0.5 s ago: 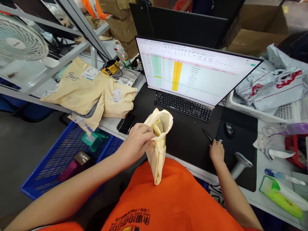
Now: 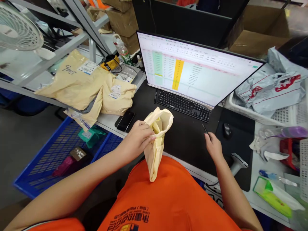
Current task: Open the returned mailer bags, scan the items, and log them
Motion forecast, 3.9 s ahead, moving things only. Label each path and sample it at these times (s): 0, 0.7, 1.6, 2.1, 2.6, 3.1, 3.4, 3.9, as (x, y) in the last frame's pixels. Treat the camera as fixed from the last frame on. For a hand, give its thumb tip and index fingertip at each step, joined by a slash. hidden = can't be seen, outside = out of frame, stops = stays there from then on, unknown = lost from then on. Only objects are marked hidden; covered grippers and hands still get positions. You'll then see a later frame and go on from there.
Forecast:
pale yellow mailer bag: (157, 137) (150, 135) (141, 136) (143, 134) (144, 130) (143, 135) (130, 141) (149, 134)
thin black utility knife: (206, 132) (177, 148) (158, 150) (180, 149) (220, 148) hidden hidden hidden
left hand: (156, 136)/(153, 142) (155, 147)/(153, 150) (143, 143)/(143, 150) (144, 137)/(143, 145) (141, 130)/(139, 131) (152, 143)/(153, 144) (149, 151)/(151, 146) (135, 161)/(135, 167)
right hand: (207, 135)/(204, 133) (191, 162)/(180, 145) (176, 166)/(160, 149) (192, 165)/(176, 146) (222, 157)/(222, 146) (173, 141)/(161, 133) (144, 152)/(133, 145) (178, 122)/(172, 115)

